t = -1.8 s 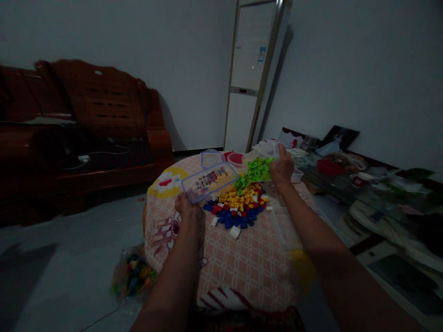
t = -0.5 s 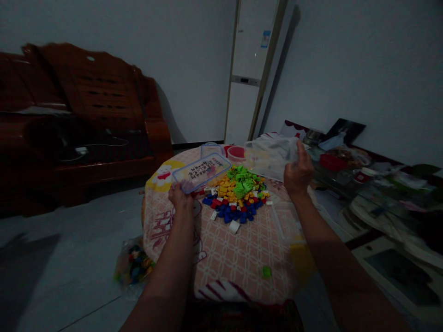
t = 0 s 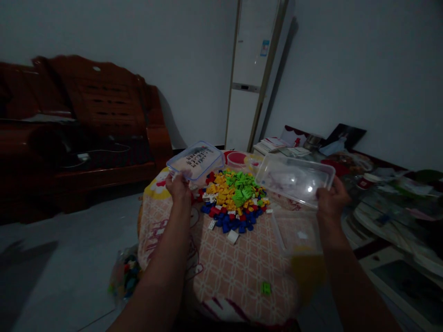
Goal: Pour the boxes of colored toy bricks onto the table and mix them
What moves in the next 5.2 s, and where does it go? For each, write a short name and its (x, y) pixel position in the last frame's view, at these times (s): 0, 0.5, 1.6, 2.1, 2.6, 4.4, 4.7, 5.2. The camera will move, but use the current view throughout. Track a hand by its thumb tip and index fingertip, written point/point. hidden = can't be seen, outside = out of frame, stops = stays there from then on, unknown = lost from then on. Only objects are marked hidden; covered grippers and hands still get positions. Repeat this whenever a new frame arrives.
blue-rimmed plastic lid: (195, 160) (209, 156) stops
medium clear rectangular box: (294, 181) (291, 177) (296, 193) stops
small clear rectangular box: hidden hidden (287, 177) (285, 175) (284, 172) (172, 159) (174, 161) (177, 161)
red-rimmed plastic lid: hidden hidden (287, 171) (286, 169) (285, 166) (226, 140) (207, 151) (210, 157)
left hand: (183, 173)/(175, 171) (208, 159)/(212, 158) (192, 180)/(190, 179) (210, 183)/(210, 180) (214, 172)/(209, 167) (163, 161)/(163, 166) (165, 164)/(164, 168) (168, 164)/(167, 167)
right hand: (318, 189)/(329, 175) (315, 196)/(320, 190) (313, 190)/(319, 191) unknown

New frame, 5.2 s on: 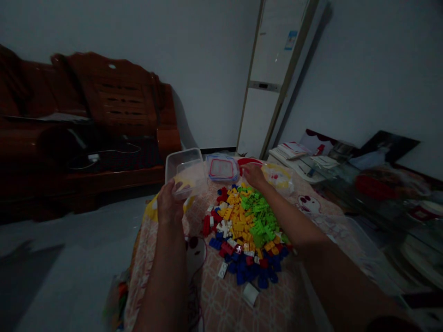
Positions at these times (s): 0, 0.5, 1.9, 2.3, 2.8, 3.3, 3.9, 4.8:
small clear rectangular box: (186, 172) (231, 177) hidden (323, 204) stops
large clear rectangular box: (340, 294) (340, 294) (340, 294) (341, 292) (347, 289) (350, 289) (365, 301) (365, 301)
pile of colored toy bricks: (246, 232) (246, 232) (246, 232) (245, 222) (249, 226) stops
left hand: (175, 181)/(173, 183) (219, 178)/(217, 179) (244, 194)/(240, 186) (297, 245)/(295, 228) (312, 263)/(308, 240) (315, 257)/(311, 234) outside (297, 283)/(299, 278)
right hand: (246, 172)/(239, 169) (286, 181)/(283, 183) unknown

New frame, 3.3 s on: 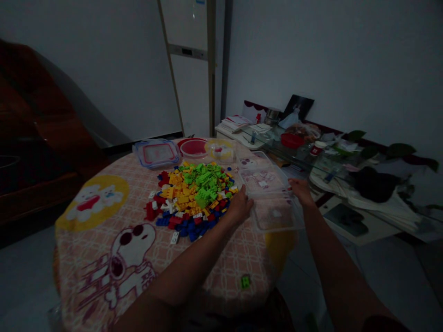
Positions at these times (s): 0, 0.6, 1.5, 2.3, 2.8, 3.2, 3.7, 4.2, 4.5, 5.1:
single green toy brick: (246, 281) hidden hidden (227, 226) (227, 225) (226, 229) stops
left hand: (251, 201)/(248, 187) (260, 286)/(271, 267) (237, 223)/(240, 219) (230, 217)/(237, 208) (229, 217)/(236, 209) (229, 219)/(236, 210) (229, 219)/(236, 212) (228, 217)/(234, 208) (211, 205)/(216, 201) (211, 192)/(208, 180)
right hand: (290, 181)/(286, 182) (287, 176)/(283, 174) (229, 162)/(226, 161) (225, 158)/(224, 160) (223, 157)/(223, 159) (200, 158)/(201, 158) (206, 157)/(206, 156) (224, 190)/(219, 189) (224, 202)/(220, 193) (216, 184)/(216, 177)

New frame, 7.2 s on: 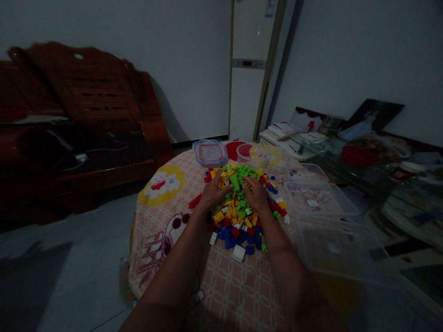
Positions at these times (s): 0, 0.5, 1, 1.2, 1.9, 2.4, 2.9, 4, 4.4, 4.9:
left hand: (231, 185)/(225, 171) (243, 194)/(241, 182) (223, 177)/(220, 169) (231, 170)/(227, 167) (247, 184)/(243, 177) (220, 168)/(214, 167) (231, 172)/(229, 171) (241, 191)/(241, 180) (247, 222)/(249, 203) (249, 231)/(256, 220)
right hand: (243, 185)/(240, 177) (247, 185)/(241, 182) (261, 182)/(257, 179) (264, 181)/(262, 178) (259, 180)/(254, 183) (267, 181)/(270, 176) (259, 183)/(259, 180) (261, 180)/(256, 176) (266, 181)/(261, 176) (268, 183)/(263, 177)

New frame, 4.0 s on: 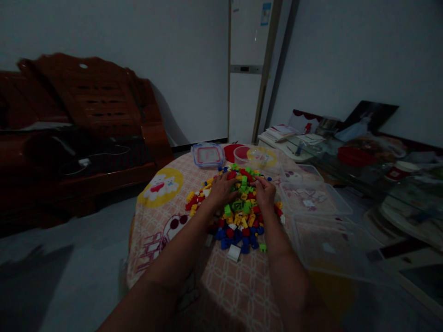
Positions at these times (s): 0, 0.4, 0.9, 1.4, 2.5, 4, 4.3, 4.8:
left hand: (237, 192)/(238, 181) (243, 222)/(245, 204) (245, 231)/(252, 221) (234, 191)/(237, 184) (218, 182)/(215, 178) (233, 220)/(235, 201) (226, 195)/(227, 184) (251, 209)/(251, 198)
right hand: (257, 181)/(252, 177) (262, 182)/(257, 177) (264, 184)/(259, 179) (263, 186)/(260, 180) (249, 185)/(247, 180) (259, 182)/(255, 176) (258, 185)/(254, 180) (258, 187)/(258, 184)

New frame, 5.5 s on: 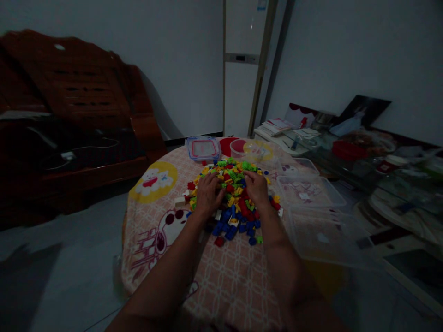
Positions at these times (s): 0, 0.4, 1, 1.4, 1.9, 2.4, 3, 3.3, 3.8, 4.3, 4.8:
left hand: (224, 189)/(223, 183) (225, 190)/(224, 184) (223, 189)/(224, 183) (222, 188)/(224, 182) (225, 188)/(223, 186) (223, 189)/(224, 184) (207, 182)/(208, 174) (202, 180)/(202, 173) (182, 183)/(181, 183) (205, 182)/(206, 177) (206, 171)/(203, 167)
right hand: (246, 177)/(240, 173) (259, 191)/(259, 190) (251, 181)/(245, 179) (243, 194)/(242, 192) (246, 187)/(243, 188) (250, 185)/(245, 181) (253, 188)/(249, 185) (253, 189)/(249, 187) (250, 190)/(246, 189) (248, 191)/(244, 191) (252, 188)/(251, 182)

